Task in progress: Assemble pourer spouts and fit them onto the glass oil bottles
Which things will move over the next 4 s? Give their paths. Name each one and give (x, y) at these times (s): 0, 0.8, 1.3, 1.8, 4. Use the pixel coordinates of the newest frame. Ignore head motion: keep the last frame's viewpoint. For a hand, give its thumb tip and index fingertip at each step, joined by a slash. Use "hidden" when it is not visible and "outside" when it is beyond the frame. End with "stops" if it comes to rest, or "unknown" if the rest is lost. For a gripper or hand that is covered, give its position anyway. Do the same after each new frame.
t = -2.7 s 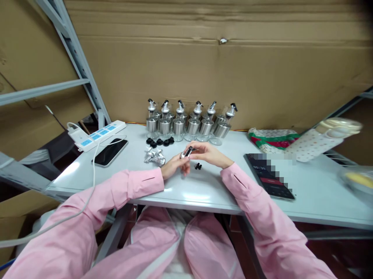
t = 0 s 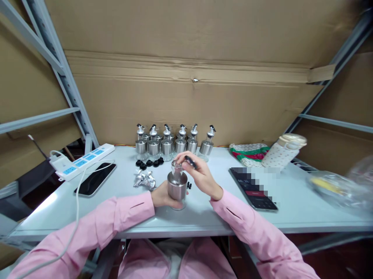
assembled silver and black pourer spout: (189, 161) (186, 166) (183, 169) (217, 131) (205, 128)
glass oil bottle with steel sleeve: (177, 187) (180, 193) (180, 197) (204, 163) hidden
left hand: (184, 209)/(186, 194) (184, 215)/(187, 198) (184, 219)/(187, 200) (186, 202)/(189, 187) (187, 196)/(188, 191)
right hand: (184, 161)/(180, 164) (177, 169)/(176, 174) (176, 171)/(174, 179) (202, 147)/(205, 141) unknown

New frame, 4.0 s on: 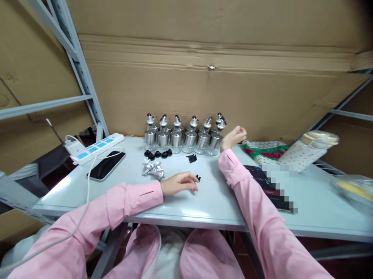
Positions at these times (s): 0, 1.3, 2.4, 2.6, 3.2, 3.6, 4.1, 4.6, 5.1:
small black nozzle insert: hidden hidden hidden hidden (196, 177) (192, 166) (190, 165) stops
left hand: (197, 188)/(197, 183) (195, 181)/(198, 192) (199, 181)/(194, 180) (198, 179)/(195, 181) (196, 173)/(194, 180) (197, 179)/(194, 181) (191, 171)/(194, 179) stops

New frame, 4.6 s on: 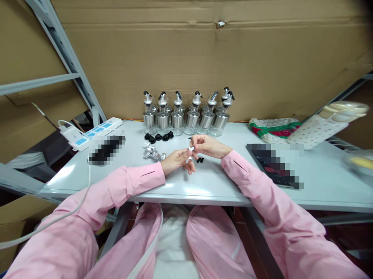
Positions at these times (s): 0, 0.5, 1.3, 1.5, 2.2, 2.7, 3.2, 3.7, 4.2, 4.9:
silver spout body: (191, 150) (190, 150) (189, 145) (194, 137) (192, 137) (196, 137) (190, 147) (189, 145) (190, 144) (188, 149)
round black ribbed stopper: hidden hidden hidden hidden (149, 137) (176, 139) (182, 151) (181, 148) (184, 147) (186, 158)
left hand: (193, 151)/(197, 159) (192, 150)/(196, 159) (189, 140)/(189, 152) (166, 122)/(165, 132) (148, 132)/(145, 135) (171, 137)/(169, 138) (177, 153)/(171, 153) (175, 150)/(172, 151) (180, 154)/(182, 148) (187, 165)/(189, 152)
right hand: (195, 147)/(197, 148) (194, 147)/(185, 148) (194, 144)/(187, 143) (195, 136)/(193, 137) (194, 137)/(192, 137) (198, 134)/(196, 135) (192, 142)/(190, 144) (192, 141)/(189, 142) (194, 141)/(191, 141) (190, 139)/(185, 141)

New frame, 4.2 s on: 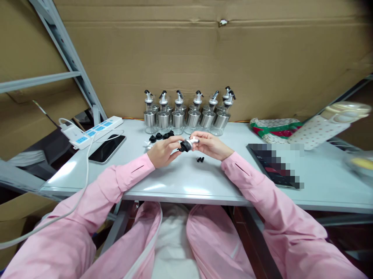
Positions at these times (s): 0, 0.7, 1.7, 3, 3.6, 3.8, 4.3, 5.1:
silver spout body: (191, 143) (188, 148) (185, 149) (187, 146) (188, 145) (187, 146) hidden hidden
round black ribbed stopper: (185, 146) (187, 157) (184, 155) (186, 150) (187, 148) (186, 149) (184, 152) (183, 155)
left hand: (180, 153)/(183, 147) (187, 164)/(190, 151) (185, 161)/(186, 151) (184, 153)/(183, 144) (183, 150)/(180, 146) (184, 151)/(180, 146) (184, 158)/(188, 147) (181, 159)/(185, 151)
right hand: (194, 140)/(192, 140) (191, 138)/(186, 140) (190, 158)/(190, 151) (187, 157)/(184, 147) (188, 153)/(183, 147) (188, 155)/(179, 147) (192, 159)/(178, 153) (188, 159)/(176, 154)

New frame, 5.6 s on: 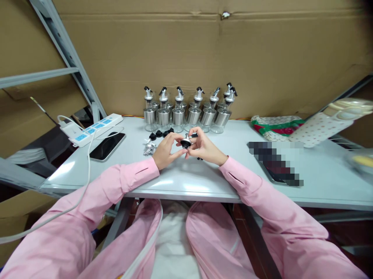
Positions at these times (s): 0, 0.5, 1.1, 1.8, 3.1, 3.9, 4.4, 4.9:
silver spout body: (187, 139) (186, 143) (187, 147) (183, 147) (186, 152) stops
round black ribbed stopper: (186, 144) (185, 150) (184, 156) (180, 153) (181, 156) (179, 154) (179, 155) (178, 157)
black spout lever cap: hidden hidden (198, 136) (199, 138) (190, 151) (191, 147) (190, 150) (191, 151)
left hand: (186, 150)/(183, 140) (186, 156)/(190, 146) (184, 159)/(193, 154) (184, 155)/(187, 151) (190, 158)/(185, 157) (188, 158)/(185, 151) (189, 160)/(186, 152) (190, 161)/(186, 153)
right hand: (185, 152)/(192, 138) (193, 141)/(187, 131) (202, 139)/(198, 138) (203, 142)/(199, 141) (192, 156)/(190, 155) (192, 151)/(191, 147) stops

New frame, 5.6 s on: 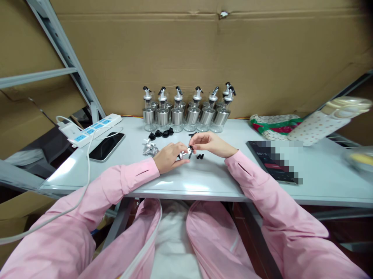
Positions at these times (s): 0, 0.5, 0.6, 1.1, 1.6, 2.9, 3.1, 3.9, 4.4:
right hand: (192, 149)/(190, 147) (191, 150)/(190, 148) (191, 151)/(190, 148) (191, 150)/(190, 149) (190, 150)/(189, 152) (189, 149)/(192, 153) (189, 148)/(190, 150) (192, 156)/(192, 150) (193, 156)/(192, 150)

